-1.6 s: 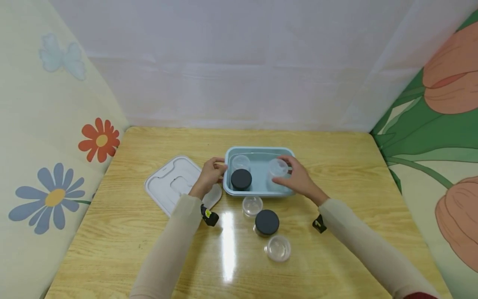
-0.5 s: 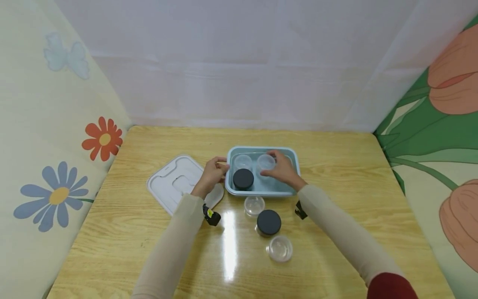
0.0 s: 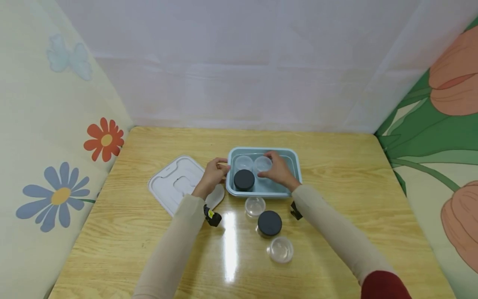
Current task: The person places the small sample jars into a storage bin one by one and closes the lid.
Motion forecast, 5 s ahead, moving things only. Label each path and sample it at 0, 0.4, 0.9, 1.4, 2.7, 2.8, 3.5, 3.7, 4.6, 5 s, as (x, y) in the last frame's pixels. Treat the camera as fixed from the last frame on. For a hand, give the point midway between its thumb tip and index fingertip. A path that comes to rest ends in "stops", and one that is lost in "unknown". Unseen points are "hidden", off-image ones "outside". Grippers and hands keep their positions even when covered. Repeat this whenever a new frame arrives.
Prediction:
right hand: (252, 165) (252, 165) (252, 164) (255, 163) (266, 178) (266, 181) (266, 200) (265, 205) (257, 222) (257, 224)

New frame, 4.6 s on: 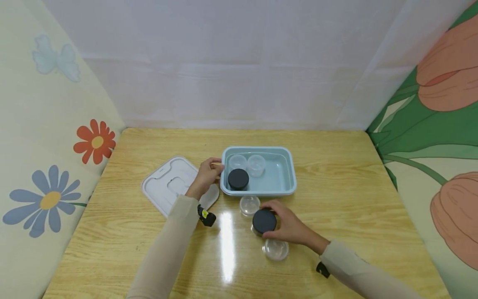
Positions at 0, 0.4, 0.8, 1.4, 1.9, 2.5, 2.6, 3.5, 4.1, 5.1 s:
jar with black lid: (264, 223) (264, 222) (264, 223) (266, 219) (269, 211) (273, 197) (273, 195) (271, 174) (265, 176) (260, 178)
right hand: (253, 221) (252, 223) (252, 223) (254, 219) (257, 211) (260, 196) (260, 193) (258, 172) (253, 174) (248, 177)

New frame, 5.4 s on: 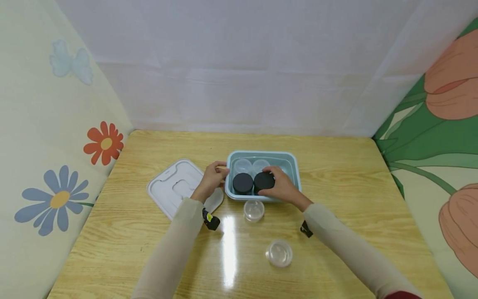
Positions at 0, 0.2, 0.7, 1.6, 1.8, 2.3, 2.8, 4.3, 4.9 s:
clear plastic jar: (279, 253) (279, 253) (279, 253) (279, 253) (279, 253) (279, 253) (279, 253) (278, 243) (276, 234)
right hand: (252, 181) (252, 181) (252, 181) (265, 182) (267, 186) (273, 208) (272, 228) (267, 243) (267, 233)

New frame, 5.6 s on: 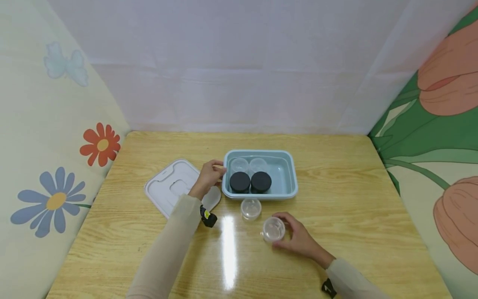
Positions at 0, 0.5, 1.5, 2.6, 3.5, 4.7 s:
clear plastic jar: (273, 230) (276, 227) (285, 213) (291, 181) (282, 165) (279, 161)
right hand: (264, 230) (268, 226) (276, 211) (282, 181) (273, 164) (271, 160)

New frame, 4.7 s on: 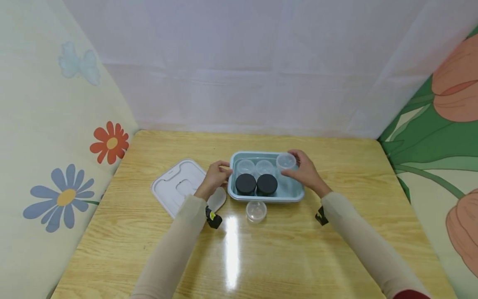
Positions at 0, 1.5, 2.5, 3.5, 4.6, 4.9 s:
clear plastic jar: (286, 164) (284, 175) stops
right hand: (277, 162) (276, 165) (283, 172) (273, 210) (250, 216) (245, 215)

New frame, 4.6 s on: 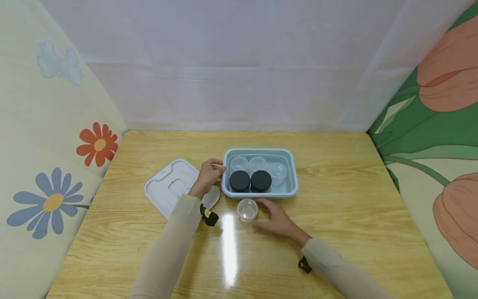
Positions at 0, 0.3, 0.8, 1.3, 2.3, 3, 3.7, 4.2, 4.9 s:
clear plastic jar: (247, 210) (247, 211) (242, 217) (245, 218) (279, 191) (283, 176) (285, 175) (282, 175) (281, 178)
right hand: (244, 213) (240, 212) (231, 216) (235, 217) (269, 189) (274, 174) (273, 173) (272, 175) (271, 177)

